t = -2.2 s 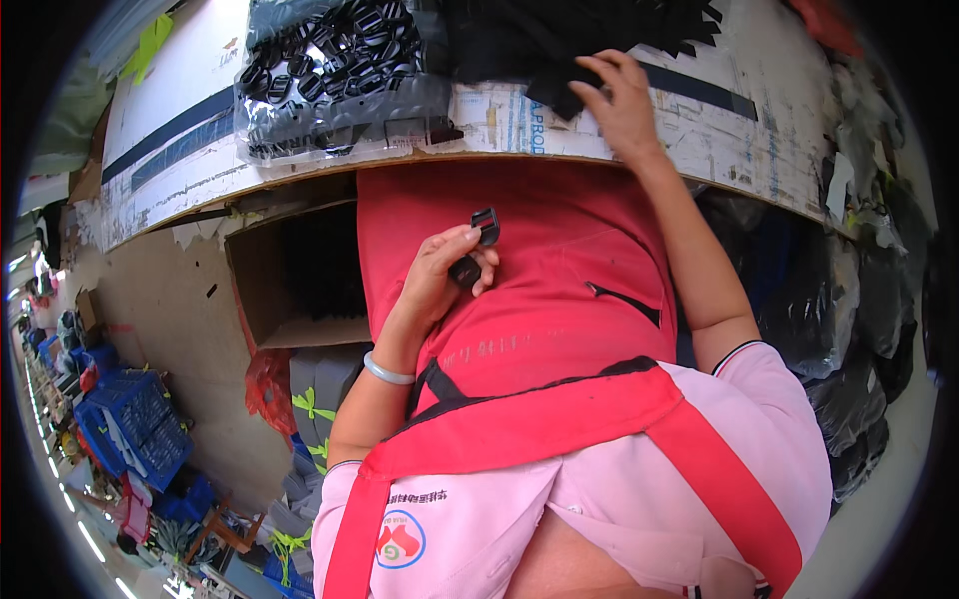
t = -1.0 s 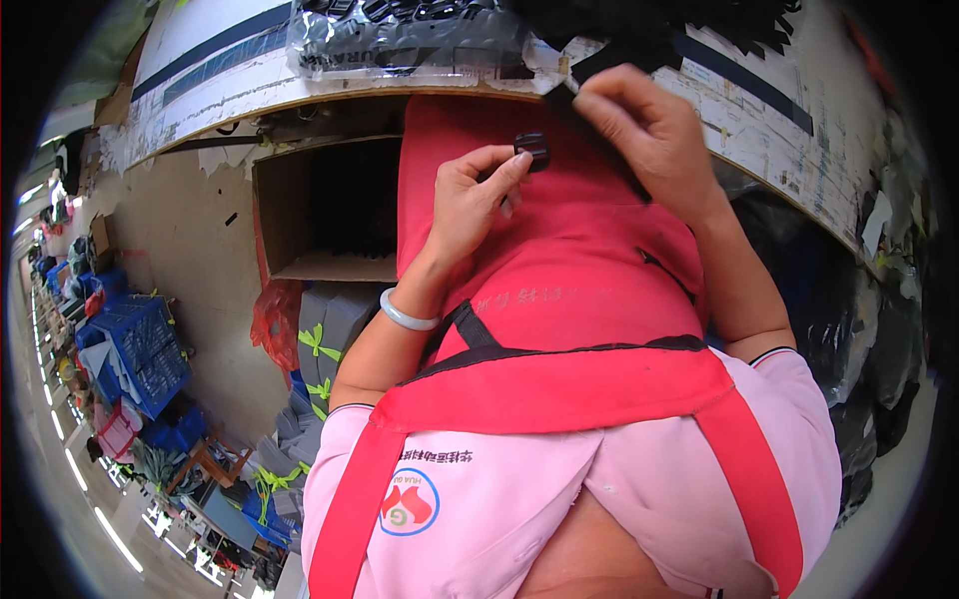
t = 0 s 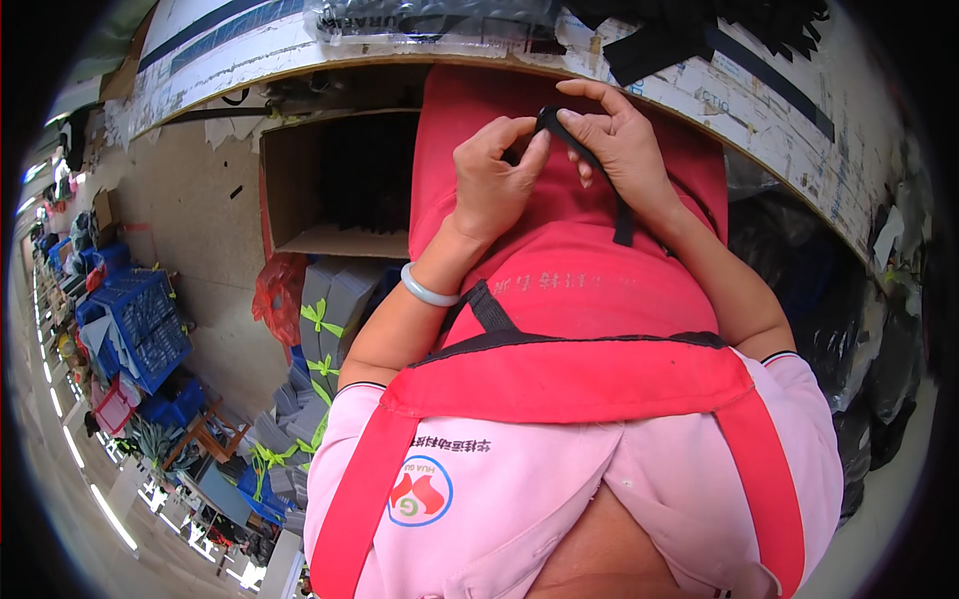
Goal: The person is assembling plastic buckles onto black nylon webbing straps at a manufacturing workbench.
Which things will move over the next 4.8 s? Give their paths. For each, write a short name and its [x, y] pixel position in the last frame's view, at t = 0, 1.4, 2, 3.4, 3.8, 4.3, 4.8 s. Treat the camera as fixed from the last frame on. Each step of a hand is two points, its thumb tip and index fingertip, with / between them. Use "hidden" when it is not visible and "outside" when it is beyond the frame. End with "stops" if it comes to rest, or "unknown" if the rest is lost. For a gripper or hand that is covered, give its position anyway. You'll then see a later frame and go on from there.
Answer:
black plastic buckle: [547, 118] [545, 119] [559, 155] hidden hidden hidden hidden
black webbing strap: [596, 162] [562, 146] [558, 140] hidden hidden hidden hidden
black plastic buckle: hidden hidden hidden [511, 134] [522, 119] [536, 121] [536, 115]
black webbing strap: hidden hidden hidden [653, 52] [622, 169] [597, 168] [584, 167]
left hand: [543, 137]/[540, 129] [539, 127]/[541, 115] [555, 159]/[560, 146] [521, 145]/[529, 112] [518, 122]/[535, 127] [537, 145]/[543, 134] [530, 140]/[539, 136]
right hand: [568, 113]/[562, 93] [562, 128]/[572, 137] [575, 120]/[568, 119] [654, 68]/[656, 58] [584, 109]/[581, 118] [561, 117]/[557, 136] [555, 108]/[541, 116]

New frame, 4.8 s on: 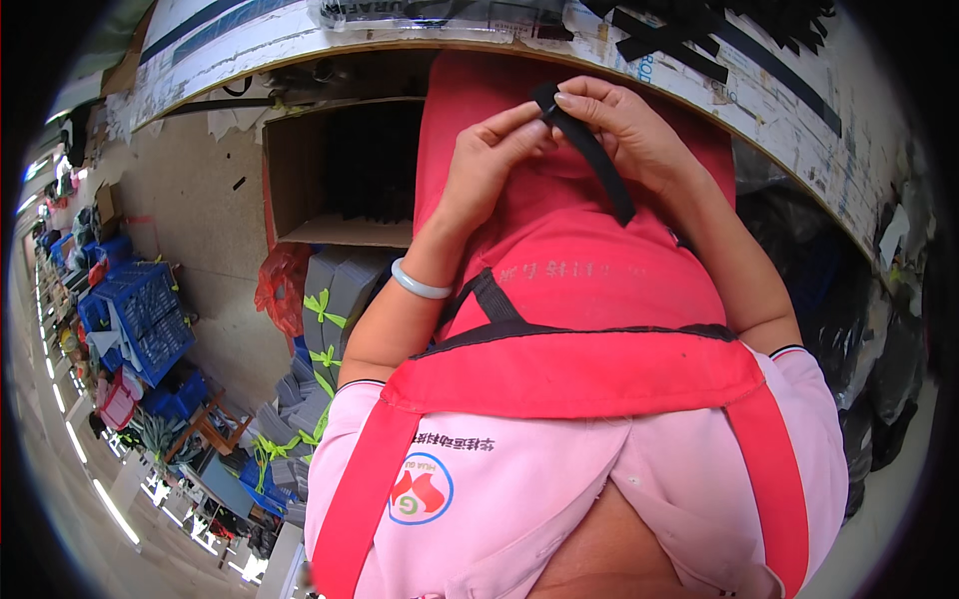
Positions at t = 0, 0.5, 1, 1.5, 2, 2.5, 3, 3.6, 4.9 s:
black plastic buckle: [545, 100] [537, 102] [549, 102] [562, 136] [543, 149] hidden hidden hidden hidden
black webbing strap: [593, 154] [568, 131] [562, 131] [562, 136] [546, 128] hidden hidden hidden hidden
handful of black plastic buckles: hidden hidden hidden hidden hidden hidden hidden outside [522, 147]
left hand: [539, 125]/[548, 122] [531, 102]/[537, 96] [544, 123]/[548, 107] [551, 140]/[559, 128] [523, 156]/[532, 146] [396, 86]/[386, 56] outside outside [548, 88]/[558, 106]
right hand: [565, 94]/[549, 102] [571, 111]/[575, 119] [581, 96]/[569, 105] [577, 104]/[571, 102] [550, 110]/[549, 110] [556, 93]/[552, 97] [587, 90]/[581, 91] [583, 87]/[576, 90] [607, 77]/[594, 95]

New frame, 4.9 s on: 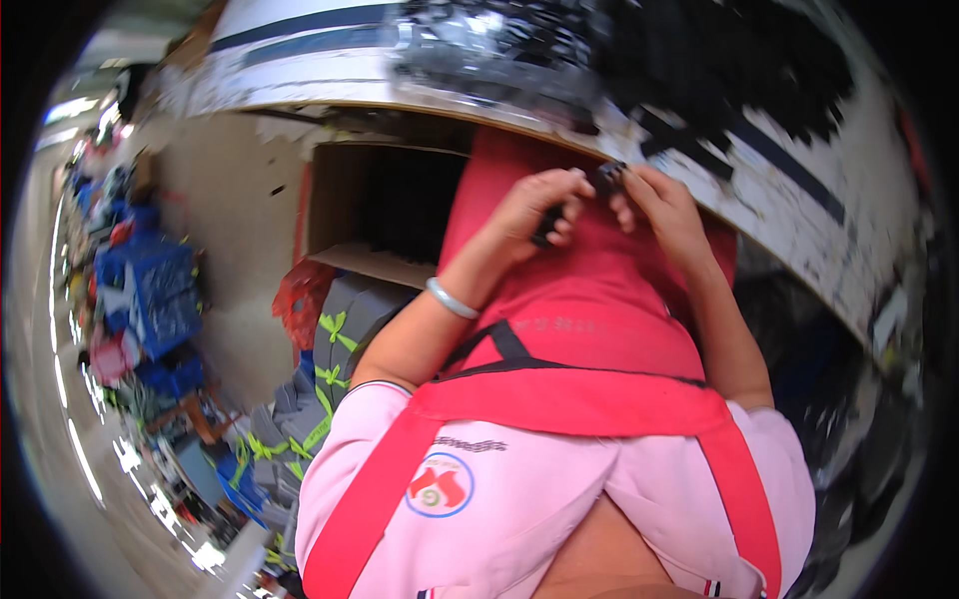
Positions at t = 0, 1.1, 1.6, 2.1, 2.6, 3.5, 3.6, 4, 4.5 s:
black plastic buckle: [608, 178] [594, 185] [597, 184] [602, 183] [594, 186] [590, 211] [592, 211] [596, 236] hidden
black webbing strap: hidden [646, 242] [639, 242] [633, 242] [621, 183] [586, 235] [588, 235] [601, 214] hidden
handful of black plastic buckles: [547, 226] [561, 196] [558, 198] [563, 210] [558, 222] hidden hidden hidden [553, 268]
left hand: [578, 179]/[584, 195] [590, 192]/[590, 199] [591, 195]/[590, 187] [593, 201]/[592, 189] [582, 182]/[587, 182] [584, 227]/[593, 217] [585, 229]/[594, 218] [589, 233]/[596, 227] [585, 244]/[581, 198]
right hand: [629, 176]/[615, 189] [628, 185]/[621, 199] [616, 194]/[618, 218] [618, 183]/[607, 180] [632, 195]/[626, 181] [608, 209]/[600, 209] [606, 206]/[601, 201] [615, 194]/[619, 189] [573, 210]/[570, 197]

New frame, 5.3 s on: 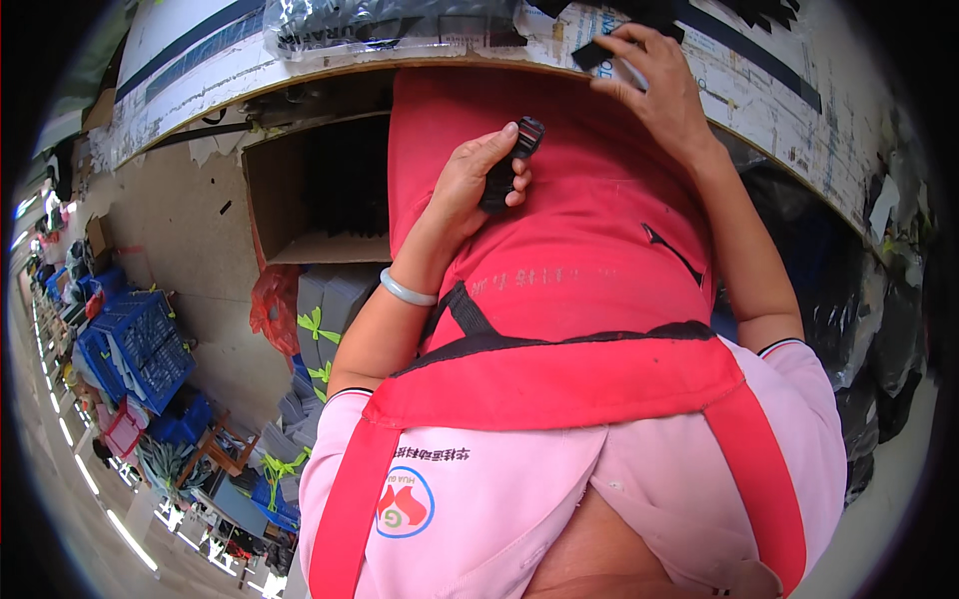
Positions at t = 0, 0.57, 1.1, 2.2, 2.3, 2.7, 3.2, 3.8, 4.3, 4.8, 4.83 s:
black plastic buckle: [526, 136] [527, 109] [526, 107] [519, 109] [529, 117] [543, 144] [364, 168] hidden hidden hidden hidden
black webbing strap: [614, 45] [574, 165] [579, 152] [528, 133] [533, 145] [543, 132] [384, 137] hidden hidden hidden hidden
black plastic buckle: hidden hidden hidden hidden hidden hidden hidden [491, 129] [493, 119] [515, 109] [516, 107]
black webbing strap: hidden hidden hidden hidden hidden hidden hidden hidden [592, 43] [610, 105] [597, 126]
left hand: [511, 125]/[523, 147] [520, 121]/[527, 114] [524, 131]/[523, 114] [511, 121]/[513, 108] [518, 133]/[523, 121] [531, 149]/[540, 136] [514, 152]/[518, 143] [501, 133]/[499, 125] [508, 123]/[506, 118] [506, 112]/[521, 118] [506, 112]/[521, 116]
right hand: [605, 70]/[603, 33] [548, 121]/[544, 134] [547, 94]/[534, 103] [553, 97]/[540, 104] [546, 116]/[537, 124] [554, 106]/[552, 104] [458, 116]/[448, 88] [523, 128]/[527, 126] [574, 54]/[567, 35] [584, 41]/[578, 22] [569, 61]/[564, 55]

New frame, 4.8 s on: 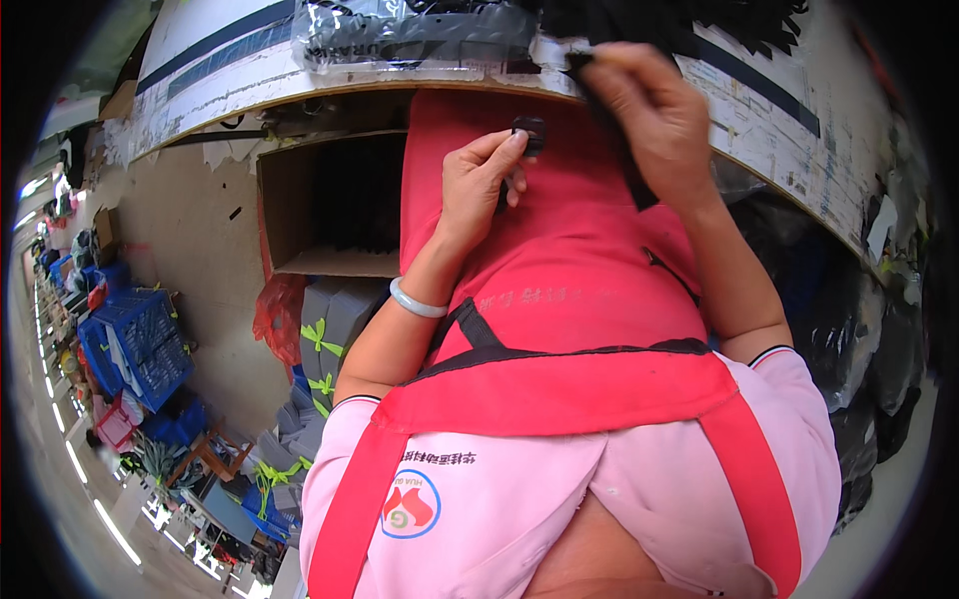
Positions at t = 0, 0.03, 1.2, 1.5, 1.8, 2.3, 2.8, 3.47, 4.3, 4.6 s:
black plastic buckle: [527, 135] [528, 133] [534, 131] [533, 141] [531, 133] [537, 138] [547, 166] hidden hidden hidden
black webbing strap: [616, 135] [604, 154] [581, 188] [543, 140] [561, 164] [539, 161] [550, 141] hidden hidden hidden
black plastic buckle: hidden hidden hidden hidden hidden hidden hidden [514, 183] [507, 152] [506, 155]
black webbing strap: hidden hidden hidden hidden hidden hidden hidden [604, 81] [579, 180] [579, 183]
handful of black plastic buckles: [505, 192] [504, 190] [502, 190] [501, 190] hidden hidden hidden [507, 215] [490, 189] [492, 191]
left hand: [519, 138]/[533, 144] [518, 137]/[532, 142] [531, 157]/[532, 141] [515, 132]/[531, 136] [521, 134]/[527, 129] [525, 154]/[528, 140] [531, 172]/[537, 165] [512, 178]/[521, 157] [486, 147]/[505, 150] [486, 145]/[506, 149]
right hand: [595, 73]/[590, 55] [580, 92]/[576, 86] [550, 130]/[536, 136] [559, 128]/[551, 119] [561, 137]/[563, 149] [559, 131]/[542, 125] [559, 112]/[557, 113] [582, 81]/[584, 62] [551, 143]/[546, 142] [549, 150]/[544, 151]

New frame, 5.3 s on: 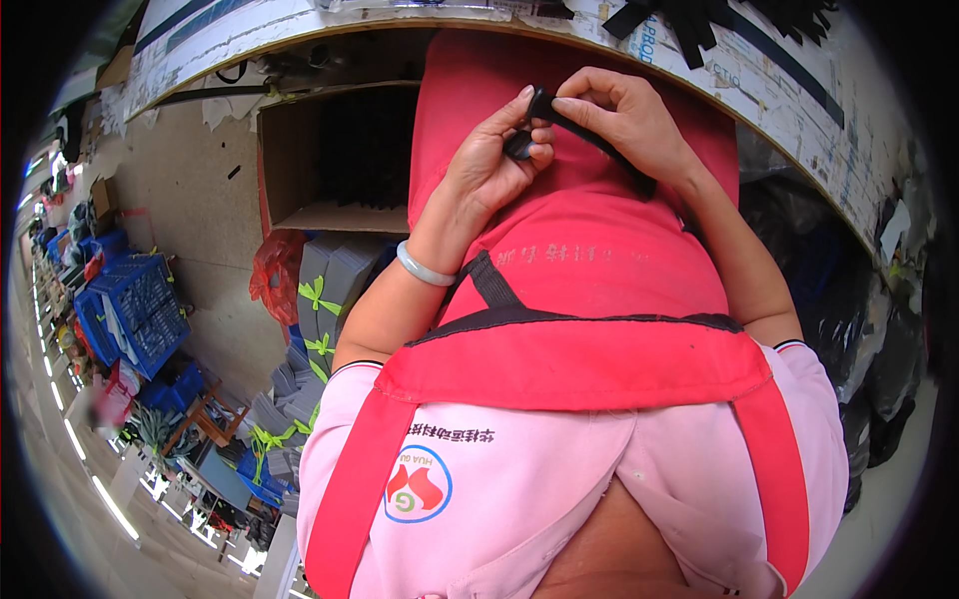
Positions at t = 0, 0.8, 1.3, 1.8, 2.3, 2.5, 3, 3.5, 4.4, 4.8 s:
black plastic buckle: [538, 102] [534, 101] [536, 103] [543, 84] [551, 84] [559, 102] [564, 129] [570, 139] hidden hidden
black webbing strap: [599, 142] [595, 148] [597, 145] [568, 104] [558, 96] [565, 126] [564, 111] [570, 110] hidden hidden
handful of black plastic buckles: [517, 145] [521, 150] [528, 148] [523, 124] hidden hidden hidden hidden [542, 141] [555, 128]
black webbing strap: hidden hidden hidden hidden hidden [635, 18] [635, 18] [635, 18] [628, 23] [624, 85]
left hand: [519, 92]/[531, 99] [523, 96]/[536, 107] [529, 106]/[546, 111] [534, 73]/[544, 80] [550, 89]/[552, 72] [554, 114]/[559, 95] [557, 136]/[569, 120] [568, 147]/[576, 131] [551, 156]/[562, 123] [548, 125]/[559, 123]
right hand: [563, 107]/[560, 108] [557, 109]/[557, 110] [556, 106]/[547, 94] [577, 84]/[573, 84] [573, 90]/[564, 71] [575, 91]/[564, 105] [581, 85]/[574, 90] [585, 81]/[580, 82] [624, 50]/[627, 22] [619, 63]/[608, 40]

